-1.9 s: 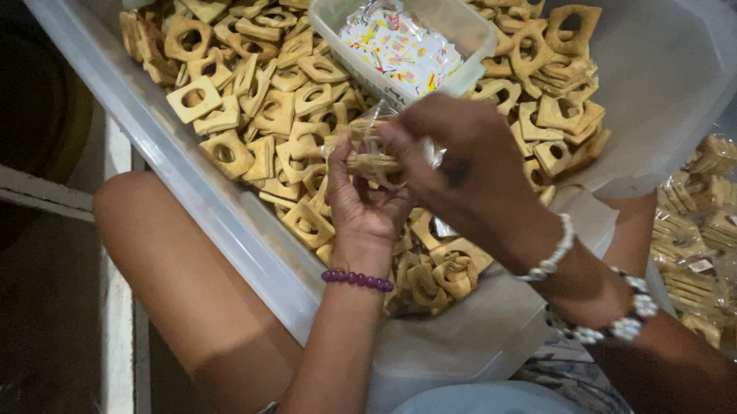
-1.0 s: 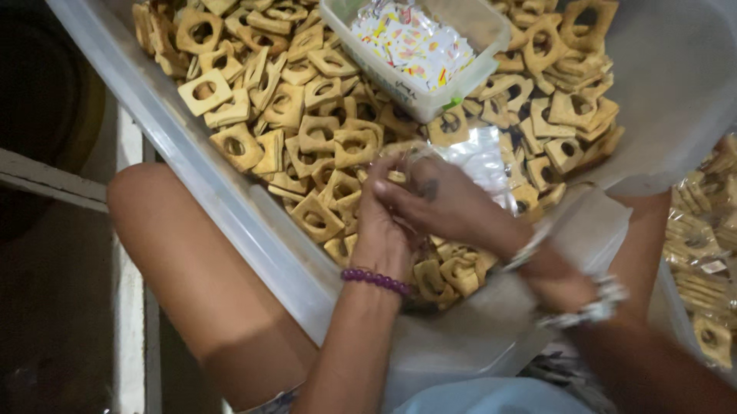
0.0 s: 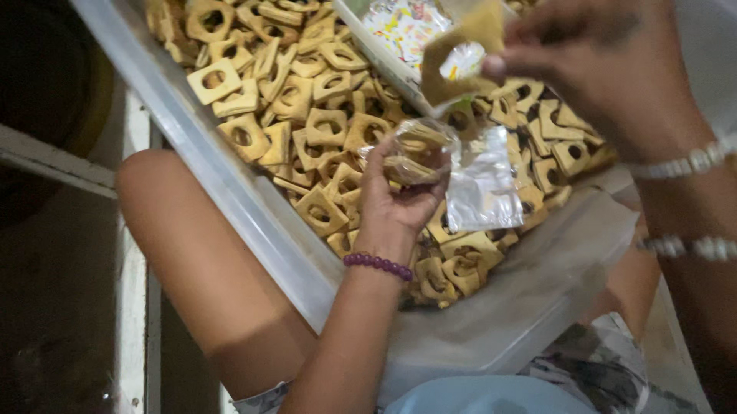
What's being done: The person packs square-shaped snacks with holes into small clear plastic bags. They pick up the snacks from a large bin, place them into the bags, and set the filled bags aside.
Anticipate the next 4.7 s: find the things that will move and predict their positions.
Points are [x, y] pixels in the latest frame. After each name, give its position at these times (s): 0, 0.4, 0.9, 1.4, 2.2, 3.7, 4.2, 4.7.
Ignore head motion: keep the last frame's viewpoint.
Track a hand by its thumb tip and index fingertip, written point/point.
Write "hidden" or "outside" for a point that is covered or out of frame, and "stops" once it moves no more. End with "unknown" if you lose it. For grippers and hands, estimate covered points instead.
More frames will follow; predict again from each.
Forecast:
clear plastic bag of stacked snacks: [415, 155] [421, 157] [419, 173] [414, 184] [407, 157] [408, 154] stops
square snack with a hole: [463, 58] [441, 137] [438, 157] hidden hidden hidden hidden hidden
square snack with a hole: [326, 127] [326, 127] [326, 127] [312, 127] [446, 62] [458, 145] [520, 164] [528, 149]
left hand: [389, 137]/[415, 135] [393, 139]/[414, 138] [404, 145]/[422, 152] [387, 150]/[405, 153] [379, 140]/[400, 144] [389, 130]/[397, 134] [383, 132]/[388, 141] [381, 133]/[392, 139]
right hand: [493, 66]/[508, 55] [462, 151]/[470, 136] [440, 103]/[447, 94] [330, 114]/[323, 110] [455, 95]/[450, 26] [478, 157]/[481, 134] [524, 137]/[520, 124] [548, 121]/[529, 121]

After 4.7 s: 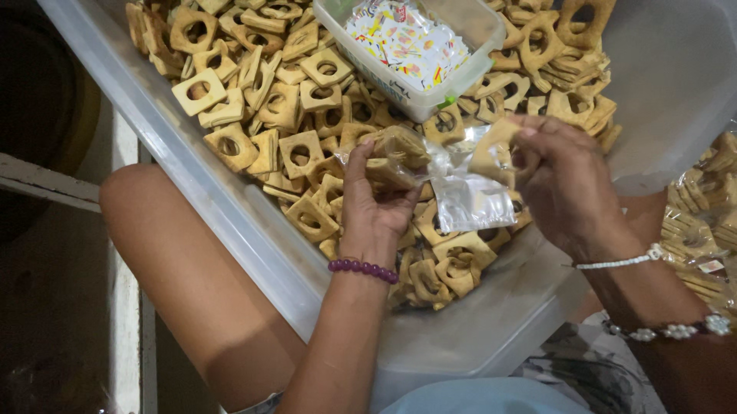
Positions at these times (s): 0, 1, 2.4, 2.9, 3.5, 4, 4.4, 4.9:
clear plastic bag of stacked snacks: [390, 159] [391, 157] [422, 145] [409, 156] [413, 156] [439, 137] [435, 135] [412, 153]
square snack with a hole: [504, 154] [426, 155] hidden hidden hidden hidden hidden hidden
left hand: [365, 142]/[377, 147] [367, 136]/[382, 140] [419, 129]/[414, 115] [385, 130]/[394, 132] [359, 132]/[406, 137] [406, 135]/[417, 137] [382, 127]/[417, 130] [377, 122]/[386, 115]
right hand: [525, 126]/[508, 125] [454, 167]/[457, 149] [461, 153]/[469, 132] [459, 136]/[461, 130] [477, 151]/[484, 138] [471, 139]/[486, 111] [476, 130]/[481, 153] [463, 170]/[444, 149]

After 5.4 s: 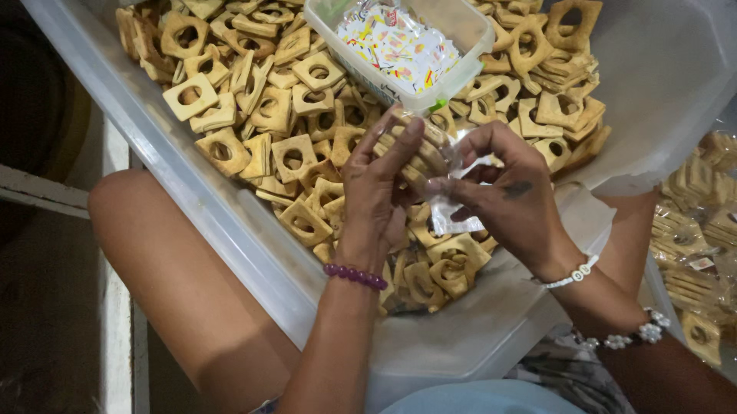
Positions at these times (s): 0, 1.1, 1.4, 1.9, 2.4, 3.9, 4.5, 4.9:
clear plastic bag of stacked snacks: [415, 149] [456, 154] [427, 148] [426, 187] [432, 167] [436, 133] [428, 134] [556, 119]
small printed paper label: hidden hidden hidden hidden [397, 41] [489, 106] [454, 128] [550, 91]
left hand: [416, 128]/[408, 105] [441, 153]/[454, 148] [417, 141]/[428, 138] [440, 182]/[407, 167] [444, 168]/[416, 152] [430, 140]/[418, 128] [429, 139]/[401, 131] [427, 141]/[418, 140]
right hand: [440, 184]/[461, 164] [510, 127]/[509, 119] [515, 126]/[510, 117] [467, 43]/[470, 39] [424, 22]/[427, 33] [510, 105]/[512, 107] [474, 129]/[479, 113] [608, 72]/[596, 81]

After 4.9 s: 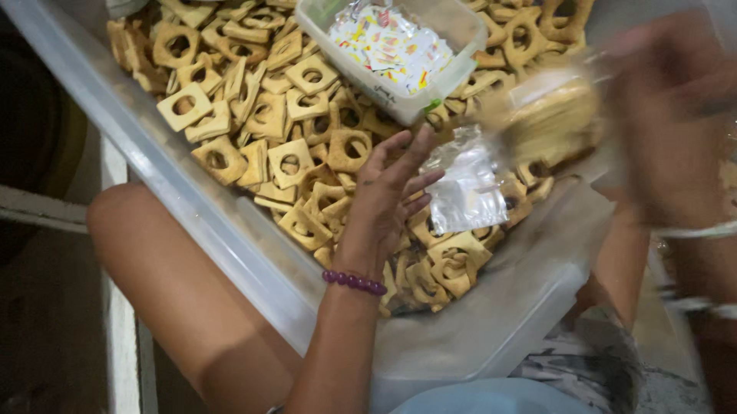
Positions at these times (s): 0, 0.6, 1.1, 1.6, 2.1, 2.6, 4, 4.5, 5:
empty clear plastic bag: hidden [472, 174] [496, 158] [446, 186] [456, 199] [447, 212] [437, 220] [433, 206] [433, 243]
left hand: [421, 139]/[413, 138] [411, 143]/[412, 148] [419, 145]/[419, 149] [419, 156]/[429, 162] [450, 169]/[452, 178] [431, 155]/[440, 151] [418, 183]/[415, 172] [398, 176]/[398, 172] [416, 176]/[412, 160]
right hand: [602, 65]/[590, 75] [578, 95]/[576, 85] [516, 139]/[524, 141] [456, 150]/[450, 136] [461, 154]/[451, 141] [449, 176]/[452, 174] [478, 182]/[479, 170] [458, 169]/[453, 154] [450, 205]/[442, 225]

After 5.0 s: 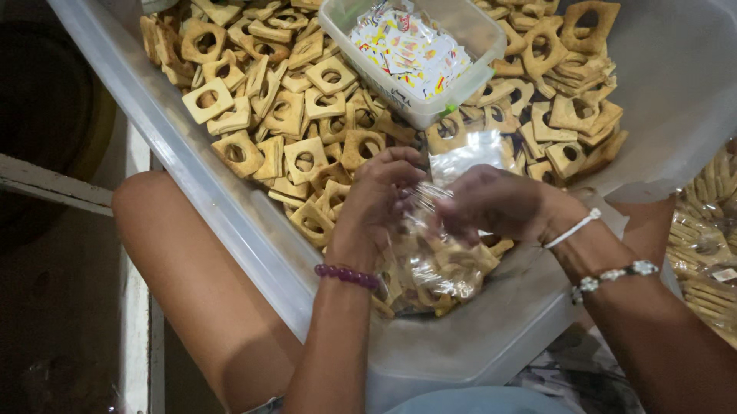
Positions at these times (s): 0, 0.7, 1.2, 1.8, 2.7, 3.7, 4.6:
empty clear plastic bag: [428, 239] [406, 189] [380, 193] [393, 186] [340, 182] stops
small stack of square snacks: hidden hidden hidden hidden hidden [428, 199] [424, 213]
left hand: [415, 174]/[411, 158] [390, 146]/[402, 139] [375, 164]/[378, 163] [387, 167]/[389, 160] [335, 170]/[327, 174] [333, 172]/[331, 170] [340, 164]/[329, 167]
right hand: [447, 203]/[439, 222] [421, 207]/[398, 179] [428, 225]/[402, 197] [533, 104]/[527, 94] [411, 183]/[421, 186] [452, 182]/[432, 174] [421, 194]/[406, 187]

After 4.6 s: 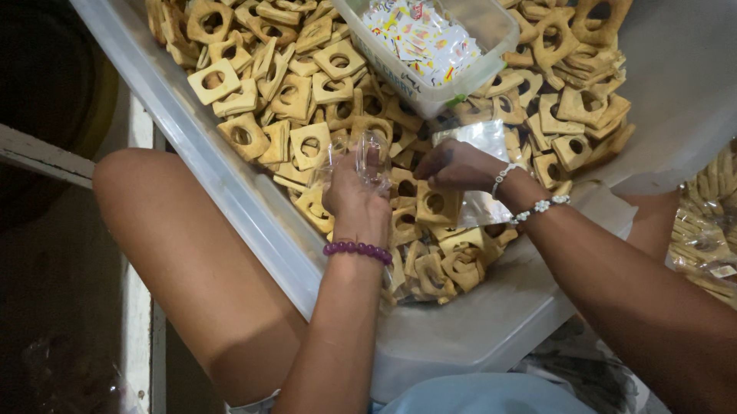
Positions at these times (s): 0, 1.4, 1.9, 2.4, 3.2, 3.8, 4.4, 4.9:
empty clear plastic bag: [357, 163] [366, 139] [365, 130] [365, 129] [365, 143] [369, 123] [356, 108] [383, 98]
small stack of square snacks: [438, 204] [419, 160] [422, 141] [407, 146] [516, 241] [419, 145] [405, 147] [428, 130]
left hand: [358, 148]/[345, 151] [374, 129]/[377, 121] [380, 133]/[369, 119] [371, 129]/[380, 118] [363, 135]/[359, 130] [381, 121]/[375, 109] [361, 104]/[377, 93] [405, 115]/[400, 98]
right hand: [435, 184]/[421, 177] [435, 153]/[424, 128] [449, 142]/[450, 125] [441, 154]/[441, 129] [525, 248]/[500, 210] [422, 158]/[438, 123] [425, 154]/[421, 159] [444, 143]/[439, 141]

